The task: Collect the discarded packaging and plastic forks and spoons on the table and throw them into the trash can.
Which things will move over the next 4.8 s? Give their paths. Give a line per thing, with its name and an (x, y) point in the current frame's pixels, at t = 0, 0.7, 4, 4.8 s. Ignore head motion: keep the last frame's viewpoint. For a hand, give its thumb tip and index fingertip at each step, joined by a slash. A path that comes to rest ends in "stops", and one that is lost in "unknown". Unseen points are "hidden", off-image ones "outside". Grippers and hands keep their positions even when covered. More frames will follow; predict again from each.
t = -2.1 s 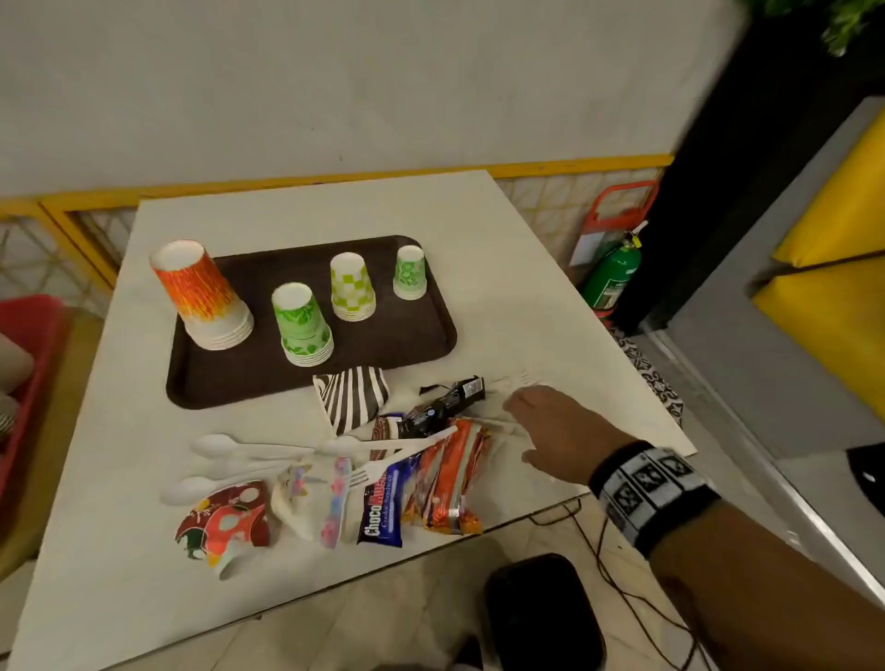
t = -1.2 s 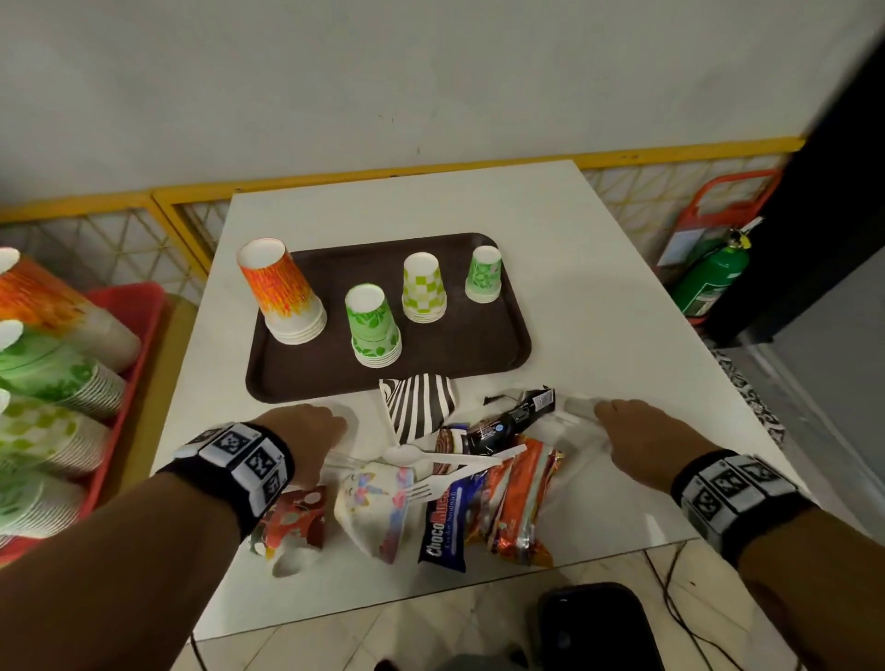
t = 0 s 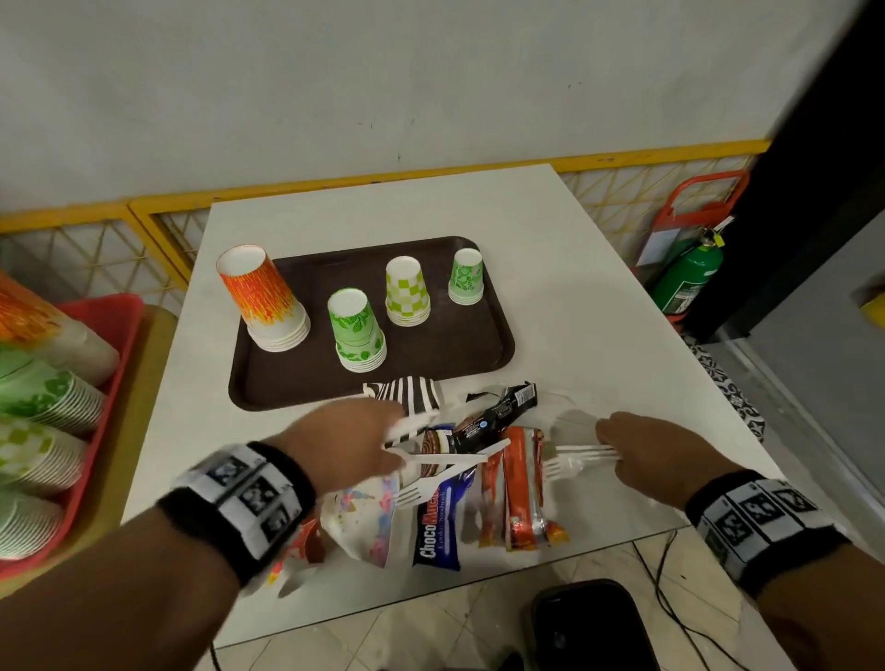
white plastic spoons and fork: (409, 429) (512, 418) hidden hidden
bunch of plastic forks: (584, 457) (714, 423) hidden hidden
clear plastic spoons: (553, 398) hidden hidden (556, 367)
left hand: (403, 455)/(395, 437) (453, 432)/(453, 427) (632, 397)/(626, 385) (415, 433)/(425, 366)
right hand: (618, 452)/(600, 444) (687, 430)/(666, 435) (683, 412)/(668, 394) (581, 382)/(573, 375)

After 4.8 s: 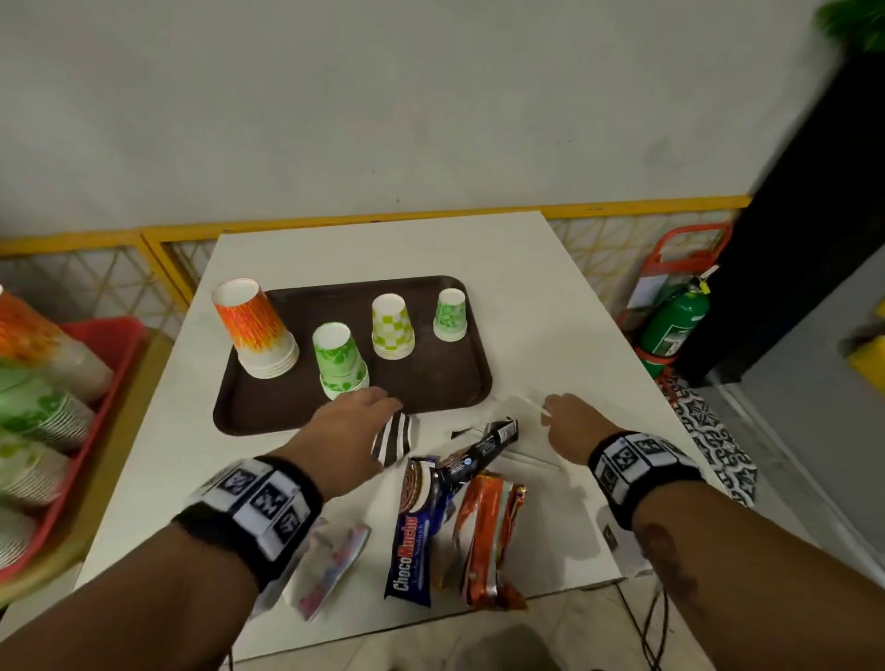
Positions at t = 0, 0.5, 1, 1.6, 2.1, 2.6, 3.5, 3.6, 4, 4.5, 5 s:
clear plastic spoons: (528, 407) (506, 446) (568, 416) (588, 437) (648, 480) (706, 508) outside outside outside hidden hidden
crushed zebra-striped paper cup: (393, 437) (395, 445) (412, 374) (483, 570) (512, 464) (559, 452) hidden hidden hidden outside hidden
orange snack wrapper: (488, 540) (488, 540) (488, 540) (519, 596) (566, 490) (615, 462) hidden hidden hidden hidden hidden
black and purple snack wrapper: (480, 451) (482, 453) (527, 411) (535, 424) (601, 468) hidden hidden hidden hidden hidden hidden
left hand: (385, 465)/(401, 401) (388, 465)/(388, 421) (428, 384)/(424, 349) (467, 570)/(505, 554) (519, 488)/(541, 461) (578, 473)/(583, 439) unknown
right hand: (553, 422)/(548, 415) (516, 465)/(527, 455) (568, 440)/(566, 451) (594, 445)/(587, 435) (635, 509)/(625, 514) (686, 529)/(671, 530) outside outside outside outside (767, 670)/outside

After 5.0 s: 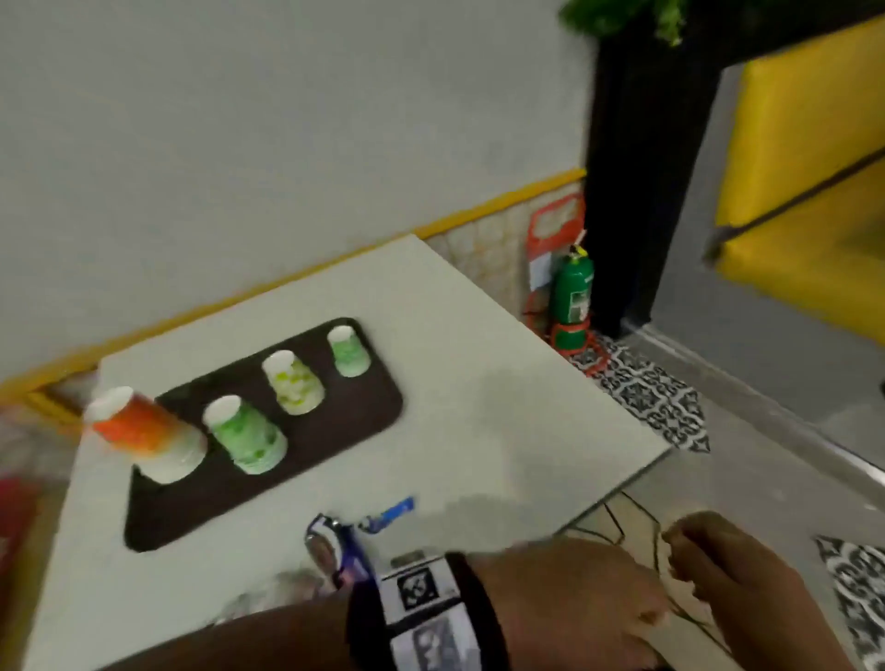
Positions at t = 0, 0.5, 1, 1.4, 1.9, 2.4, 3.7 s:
blue Choco Mucho wrapper: (340, 553) (340, 553) (309, 525) (284, 639) (385, 527) (747, 595) outside
crushed unicorn paper cup: (277, 595) (277, 595) (277, 595) (282, 649) (377, 550) (713, 560) outside
crushed red patterned paper cup: outside outside (205, 664) (225, 636) (302, 517) (673, 520) outside
left hand: (650, 628)/(623, 617) outside/(152, 582) outside/(198, 602) outside/(215, 591) (322, 537)/(317, 515) (727, 542)/(693, 537) outside
right hand: (670, 546)/(663, 557) (297, 647)/(308, 505) (313, 535)/(315, 524) (261, 646)/(240, 594) (375, 514)/(376, 515) (757, 592)/(755, 594) outside

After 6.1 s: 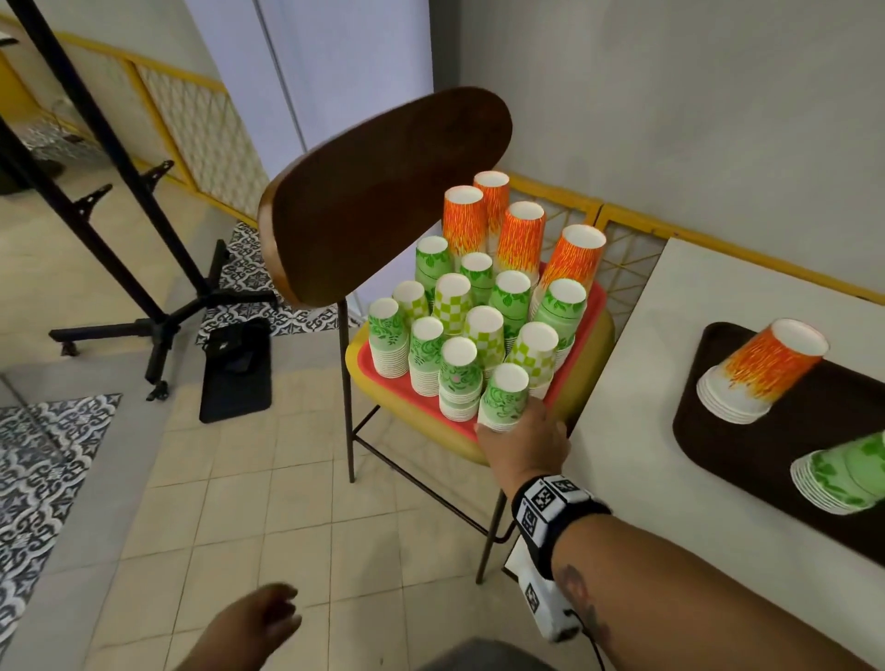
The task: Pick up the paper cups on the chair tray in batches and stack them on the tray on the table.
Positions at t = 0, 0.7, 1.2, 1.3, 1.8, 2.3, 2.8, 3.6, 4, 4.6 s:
stack of green floral paper cups: hidden (541, 405) (559, 413) (557, 414) (580, 401) (881, 416) outside outside outside hidden
stack of green floral paper cups: (459, 378) (456, 368) (468, 377) (472, 379) (495, 364) (697, 327) outside outside outside hidden

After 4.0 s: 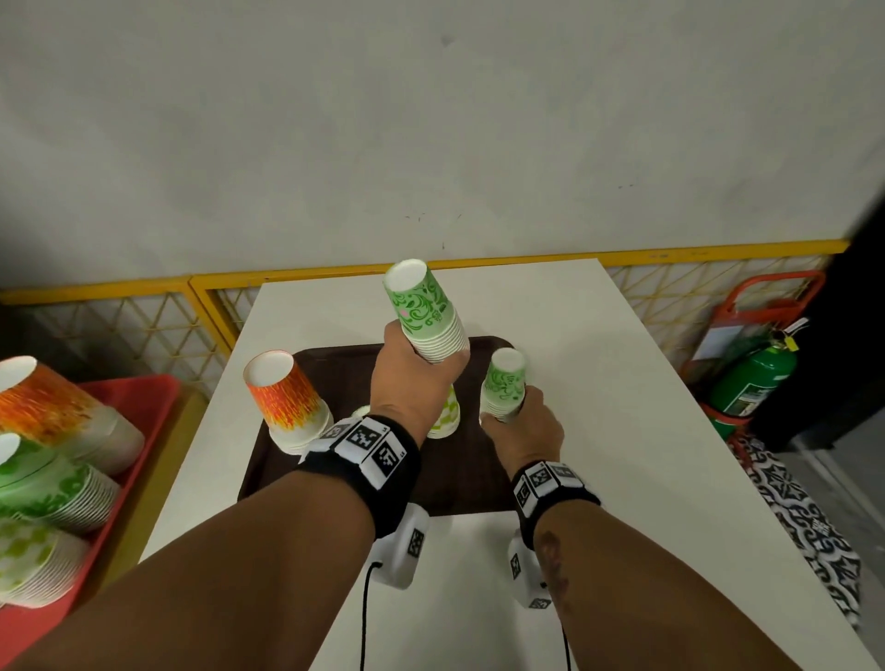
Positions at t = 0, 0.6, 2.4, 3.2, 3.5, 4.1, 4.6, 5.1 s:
stack of green floral paper cups: (425, 310) hidden hidden hidden hidden hidden hidden (509, 348)
stack of green floral paper cups: hidden hidden hidden hidden hidden (56, 559) (68, 560) (50, 522)

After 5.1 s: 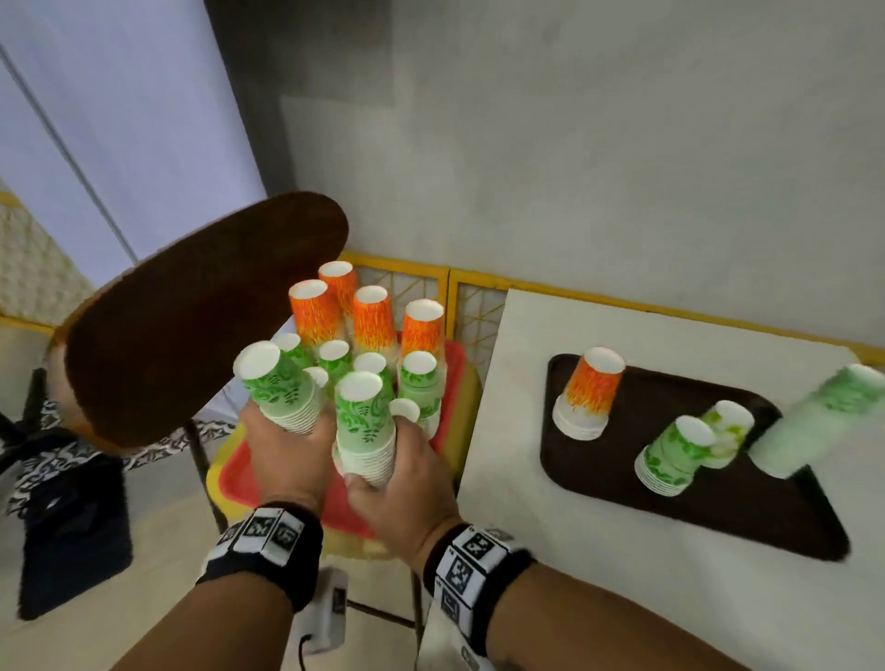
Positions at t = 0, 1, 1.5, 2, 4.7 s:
stack of green floral paper cups: (364, 426) outside (857, 369) hidden hidden
stack of green floral paper cups: (279, 386) (782, 284) (806, 284) hidden hidden
left hand: (331, 401)/(286, 395) (882, 321)/(817, 300) outside/(833, 290) unknown
right hand: (349, 476)/(381, 426) outside (830, 395)/(862, 388) unknown

